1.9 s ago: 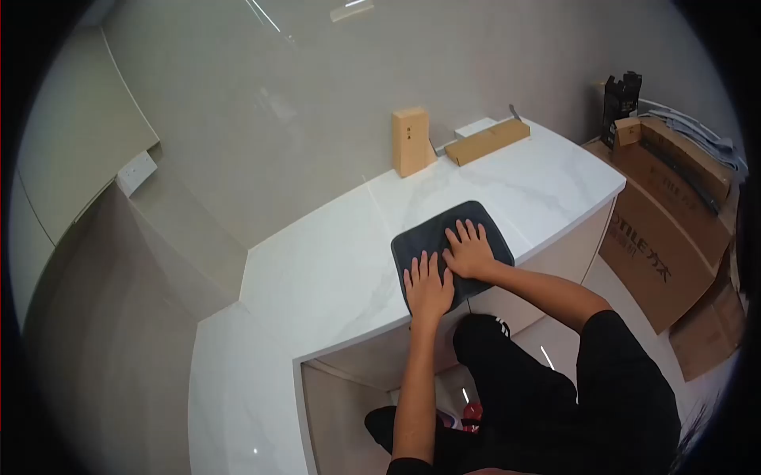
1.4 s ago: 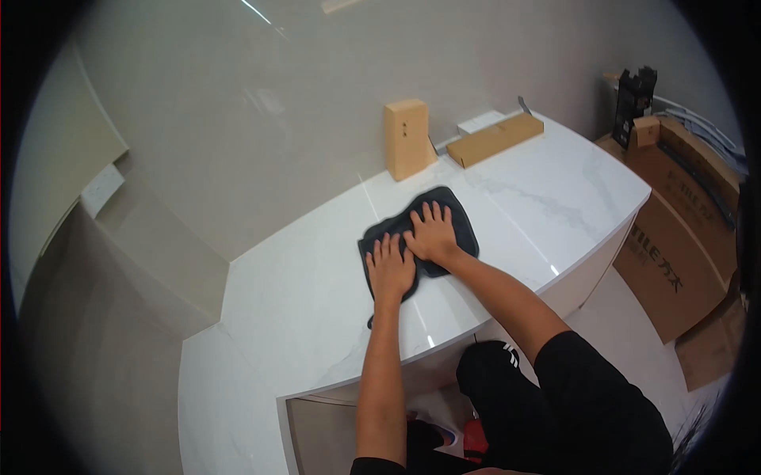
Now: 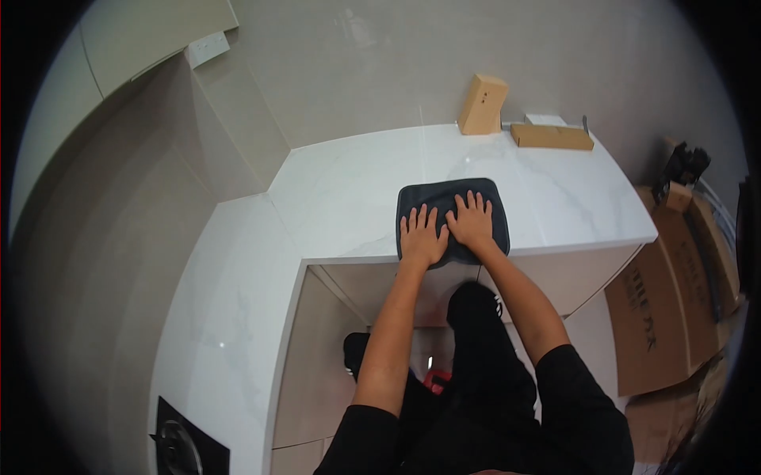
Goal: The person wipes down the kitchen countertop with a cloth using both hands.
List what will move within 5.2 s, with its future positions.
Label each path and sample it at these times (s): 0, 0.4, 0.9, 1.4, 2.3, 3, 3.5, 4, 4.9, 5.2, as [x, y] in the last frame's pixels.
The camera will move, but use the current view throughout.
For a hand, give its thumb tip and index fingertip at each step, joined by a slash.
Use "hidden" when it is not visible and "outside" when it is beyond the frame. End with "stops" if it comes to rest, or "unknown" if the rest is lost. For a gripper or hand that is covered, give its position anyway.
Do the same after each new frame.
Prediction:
dark gray cleaning cloth: [452, 221] [435, 200] [426, 169] [426, 163] [427, 214] [404, 170] [401, 166] [414, 210] [388, 176] [387, 169]
left hand: [445, 224]/[432, 204] [429, 203]/[417, 188] [417, 166]/[409, 156] [417, 161]/[408, 152] [412, 220]/[401, 203] [393, 171]/[385, 162] [392, 171]/[383, 162] [404, 226]/[391, 209] [380, 173]/[370, 164] [380, 168]/[370, 160]
right hand: [449, 213]/[460, 195] [433, 191]/[443, 175] [421, 160]/[430, 151] [421, 155]/[429, 144] [420, 209]/[427, 190] [398, 163]/[406, 153] [398, 161]/[404, 150] [412, 211]/[417, 196] [388, 167]/[395, 155] [386, 161]/[393, 153]

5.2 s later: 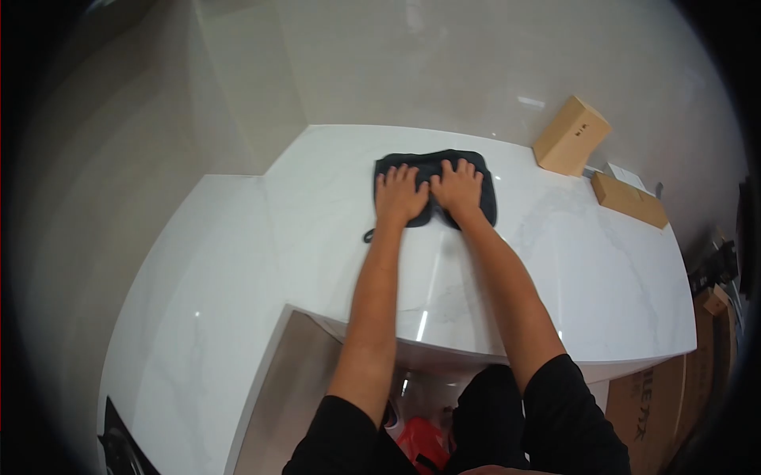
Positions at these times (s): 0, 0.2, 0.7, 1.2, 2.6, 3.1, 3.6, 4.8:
dark gray cleaning cloth: [434, 188] [431, 198] [424, 274] [411, 232] [405, 279] [387, 253] [379, 211] [387, 238]
left hand: [425, 184]/[411, 168] [422, 202]/[408, 183] [417, 297]/[401, 264] [400, 245]/[390, 219] [391, 294]/[374, 265] unknown
right hand: [436, 177]/[447, 167] [433, 191]/[444, 174] [431, 270]/[436, 236] [411, 226]/[419, 199] [412, 277]/[418, 245] [391, 249]/[400, 220] [379, 202]/[389, 181] [392, 235]/[399, 212]

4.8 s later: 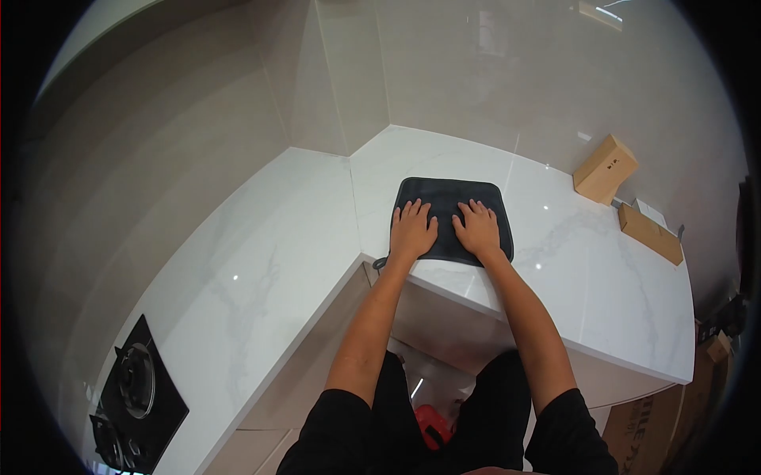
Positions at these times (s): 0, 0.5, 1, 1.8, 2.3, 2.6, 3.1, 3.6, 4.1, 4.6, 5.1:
dark gray cleaning cloth: [451, 220] [427, 225] [410, 195] [408, 228] [398, 226] [379, 205] [376, 193] [371, 232] [353, 239] [347, 209] [345, 197]
left hand: [434, 219]/[426, 203] [409, 225]/[401, 208] [397, 191]/[390, 179] [394, 231]/[386, 214] [378, 227]/[374, 211] [361, 202]/[357, 190] [359, 187]/[353, 176] [356, 240]/[351, 220] [336, 250]/[332, 231] [327, 209]/[328, 195] [328, 195]/[326, 185]
right hand: [455, 218]/[463, 203] [423, 220]/[436, 204] [408, 187]/[419, 179] [404, 228]/[414, 211] [386, 226]/[403, 207] [372, 200]/[388, 185] [368, 189]/[382, 178] [362, 237]/[372, 213] [342, 244]/[349, 219] [336, 212]/[344, 193] [335, 200]/[342, 183]

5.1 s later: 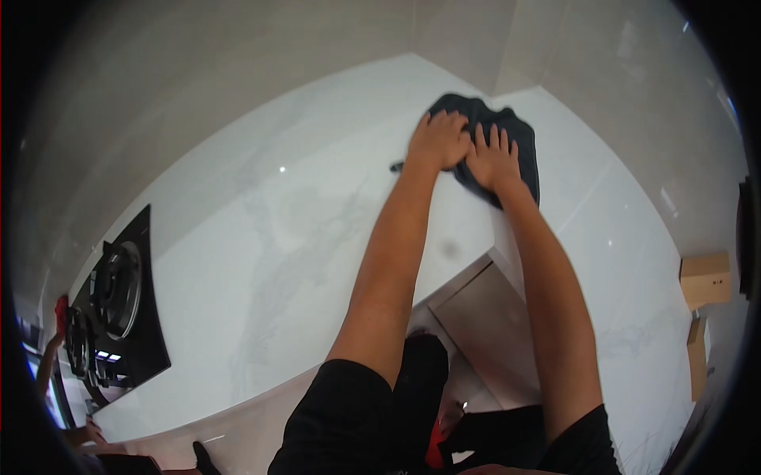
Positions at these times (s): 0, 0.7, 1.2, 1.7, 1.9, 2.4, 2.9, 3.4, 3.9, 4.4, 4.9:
dark gray cleaning cloth: [482, 146] [448, 250] [417, 211] [395, 145] [395, 136] [391, 150] [367, 244] [359, 230] [335, 164] [319, 165] [267, 307]
left hand: [464, 134]/[461, 118] [421, 271]/[410, 226] [390, 227]/[379, 188] [371, 139]/[367, 120] [370, 126]/[368, 110] [360, 145]/[358, 126] [325, 272]/[316, 235] [314, 243]/[310, 208] [299, 153]/[304, 131] [285, 157]/[286, 136] [231, 338]/[221, 302]
right hand: [469, 144]/[482, 126] [438, 258]/[452, 215] [413, 212]/[431, 174] [391, 142]/[410, 119] [390, 130]/[408, 109] [393, 155]/[405, 136] [364, 262]/[374, 217] [351, 237]/[365, 196] [320, 161]/[343, 134] [307, 163]/[323, 140] [255, 323]/[265, 274]

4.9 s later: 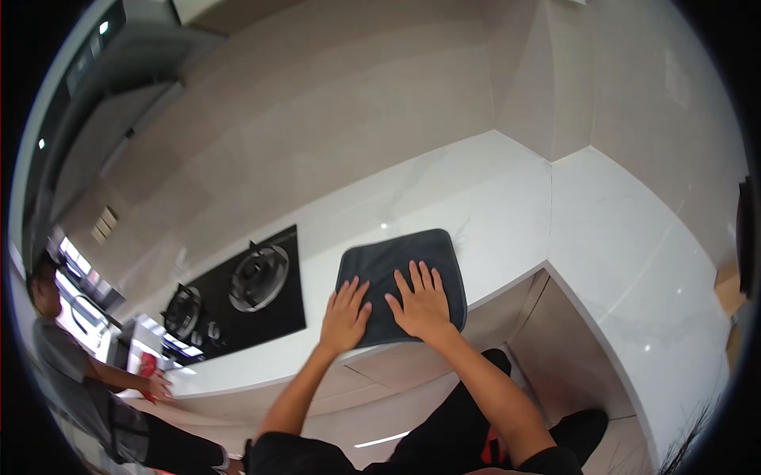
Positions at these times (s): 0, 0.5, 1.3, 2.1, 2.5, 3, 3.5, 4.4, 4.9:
dark gray cleaning cloth: [400, 287] [395, 291] [351, 246] [361, 277] [364, 288] [353, 258] [355, 223] [380, 268] [363, 268]
left hand: [369, 306]/[365, 284] [361, 310]/[358, 290] [328, 255]/[323, 239] [336, 300]/[325, 279] [340, 302]/[322, 285] [329, 258]/[315, 246] [336, 221]/[324, 214] [359, 279]/[344, 263] [348, 276]/[331, 263]
right hand: [392, 294]/[403, 267] [379, 299]/[389, 273] [339, 245]/[349, 228] [350, 292]/[356, 267] [354, 304]/[357, 277] [345, 260]/[347, 241] [348, 224]/[352, 210] unknown

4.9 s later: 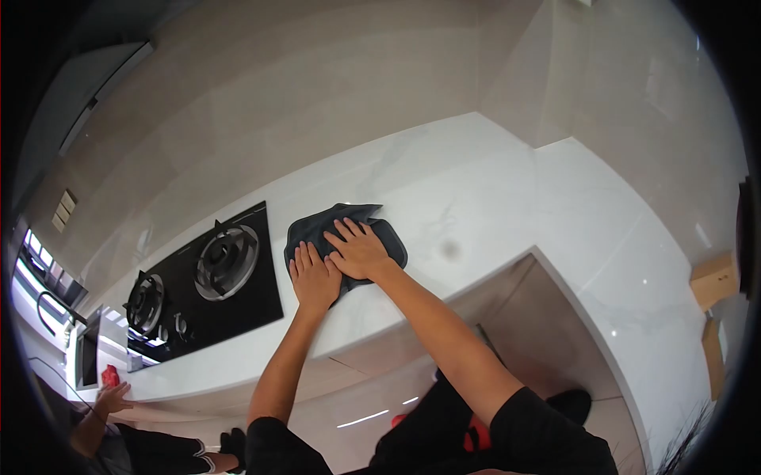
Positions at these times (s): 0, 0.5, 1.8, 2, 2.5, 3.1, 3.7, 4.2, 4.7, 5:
dark gray cleaning cloth: [344, 249] [376, 194] [657, 367] [640, 294] [634, 302] [632, 293] [637, 271] stops
left hand: [328, 259]/[307, 244] [362, 197]/[340, 189] [639, 364]/[651, 338] [626, 288]/[628, 265] [618, 300]/[621, 274] [623, 283]/[629, 268] [629, 258]/[631, 243] stops
right hand: [333, 251]/[330, 229] [377, 192]/[374, 182] [640, 376]/[657, 362] [633, 294]/[644, 281] [622, 306]/[636, 293] [627, 288]/[638, 276] [632, 266]/[638, 256] stops

